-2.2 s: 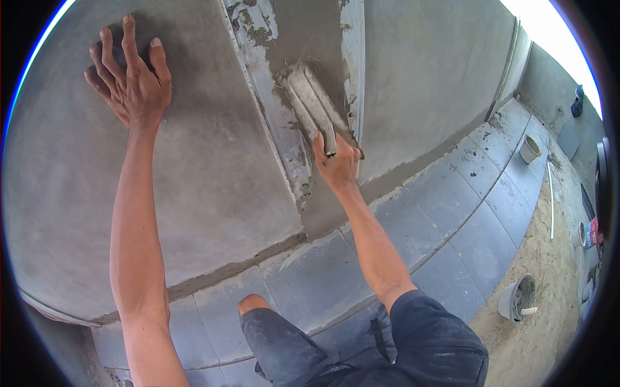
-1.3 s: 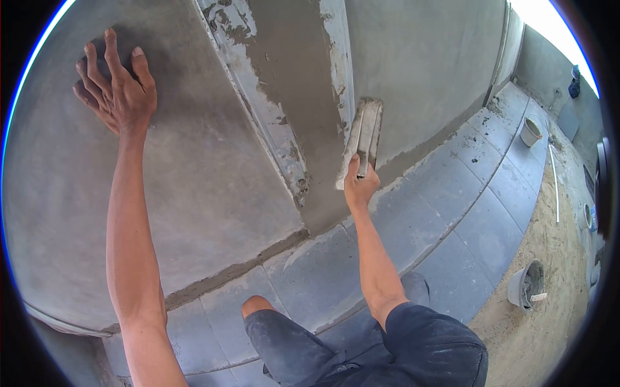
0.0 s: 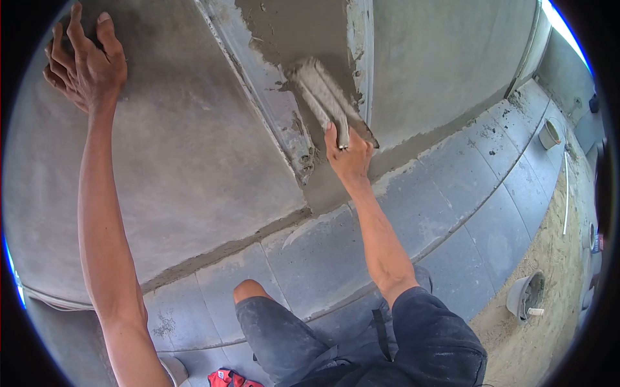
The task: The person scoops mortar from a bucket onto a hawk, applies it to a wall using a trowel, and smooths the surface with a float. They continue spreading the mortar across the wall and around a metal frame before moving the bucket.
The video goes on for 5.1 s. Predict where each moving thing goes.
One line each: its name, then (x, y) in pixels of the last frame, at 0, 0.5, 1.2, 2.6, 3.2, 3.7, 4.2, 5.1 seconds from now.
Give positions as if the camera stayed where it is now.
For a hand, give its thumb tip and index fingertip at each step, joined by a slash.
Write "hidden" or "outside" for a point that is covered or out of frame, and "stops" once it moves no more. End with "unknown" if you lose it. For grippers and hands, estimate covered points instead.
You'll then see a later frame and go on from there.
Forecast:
flat steel plastering trowel: (330, 104) (392, 124) (335, 129) (370, 161) (329, 89) (367, 144) (336, 120) (350, 186)
right hand: (330, 126)/(339, 139) (385, 137)/(382, 141) (333, 148)/(334, 153) (363, 170)/(359, 174) (326, 118)/(329, 129) (360, 155)/(355, 159) (337, 141)/(341, 153) (354, 193)/(349, 205)

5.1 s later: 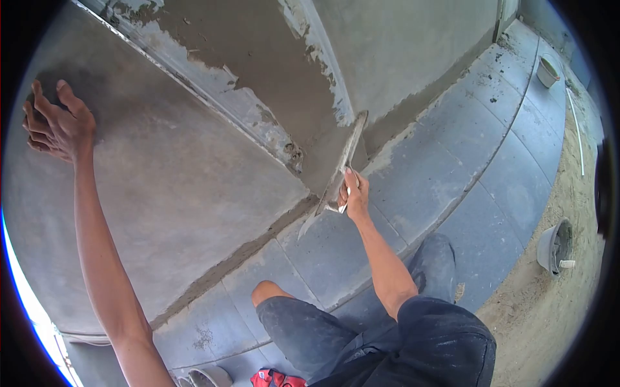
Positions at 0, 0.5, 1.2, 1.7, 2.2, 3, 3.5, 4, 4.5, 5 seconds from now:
flat steel plastering trowel: (343, 164) (398, 218) (463, 286) (461, 282) (427, 265) (416, 266) (432, 278) (448, 275) (441, 275) (445, 272)
grey bucket of mortar: (556, 247) (556, 247) (556, 247) (556, 247) (556, 249) (539, 282) (517, 312) stops
small white-handled trowel: (562, 263) (562, 263) (562, 263) (562, 263) (562, 263) (562, 263) (562, 263) (518, 326) (526, 327) (512, 322)
right hand: (348, 171)/(347, 184) (422, 205)/(397, 209) (480, 277)/(448, 272) (540, 274)/(533, 264) (551, 279)/(541, 265) (535, 323)/(521, 307) (509, 354)/(499, 344) (528, 325)/(530, 326) (527, 343)/(528, 340) (515, 328)/(517, 328)

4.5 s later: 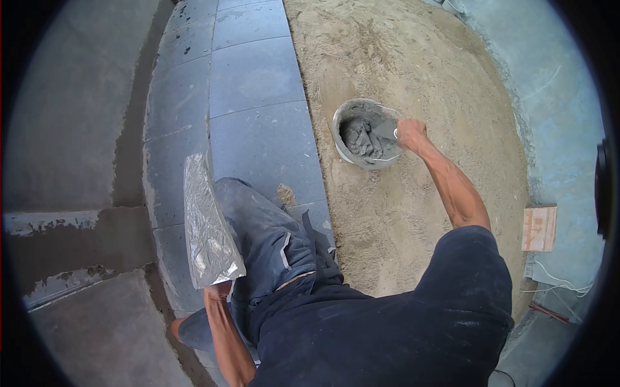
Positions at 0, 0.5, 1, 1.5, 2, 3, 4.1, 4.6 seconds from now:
flat steel plastering trowel: (210, 227) (212, 221) (250, 173) (326, 146) (362, 147) (240, 138) (151, 250) (117, 240)
small white-handled trowel: (391, 132) (379, 143) (393, 145) (414, 134) (395, 120) (391, 139) stops
left hand: (203, 253)/(217, 244) (204, 243)/(217, 235) (238, 192)/(254, 188) (311, 153)/(325, 159) (344, 145)/(364, 157) (234, 158)/(255, 154) (150, 274)/(164, 251) (117, 341)/(116, 330)
right hand: (406, 141)/(405, 137) (383, 144)/(387, 142) (402, 152)/(394, 160) (421, 166)/(409, 161) (400, 156)/(410, 143) (401, 129)/(403, 131) (156, 219)/(149, 240) (117, 223)/(109, 234)

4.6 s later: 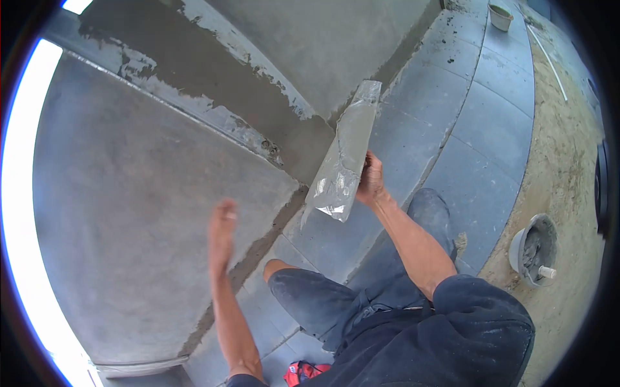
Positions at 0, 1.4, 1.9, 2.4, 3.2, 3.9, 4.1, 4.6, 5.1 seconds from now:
flat steel plastering trowel: (346, 155) (318, 162) (309, 163) (302, 157) (310, 150) (329, 173) (324, 171) (332, 179) (329, 173)
left hand: (245, 218)/(250, 209) (98, 142)/(73, 154) (93, 145)/(69, 156) unknown
right hand: (362, 144)/(343, 143) (327, 159)/(318, 169) (313, 167)/(304, 175) (311, 158)/(306, 164) (318, 151)/(312, 160) (336, 174)/(329, 180) (328, 171)/(321, 178) (338, 178)/(331, 185) (334, 174)/(328, 183)

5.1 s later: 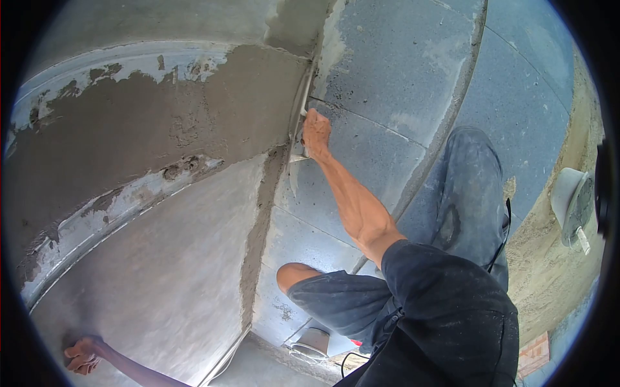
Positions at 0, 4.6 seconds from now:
flat steel plastering trowel: (302, 111) (241, 139)
right hand: (311, 110)/(306, 125) (254, 139)/(253, 164)

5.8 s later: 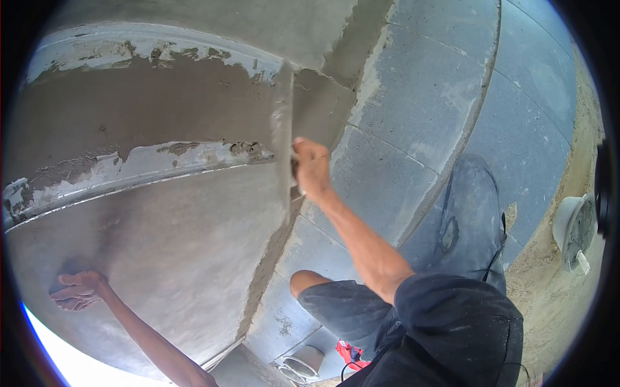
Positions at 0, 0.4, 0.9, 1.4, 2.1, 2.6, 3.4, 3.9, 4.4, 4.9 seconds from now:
flat steel plastering trowel: (285, 137) (285, 124) (218, 203) (337, 145) (291, 141) (247, 153) (250, 130) (253, 228) (489, 182) (586, 209)
right hand: (293, 142)/(288, 160) (301, 121)/(305, 133) (247, 184)/(243, 197) (344, 139)/(338, 149) (302, 141)/(297, 155) (261, 159)/(258, 171) (262, 130)/(260, 142) (260, 239)/(262, 246) (475, 192)/(456, 176) (586, 204)/(577, 182)

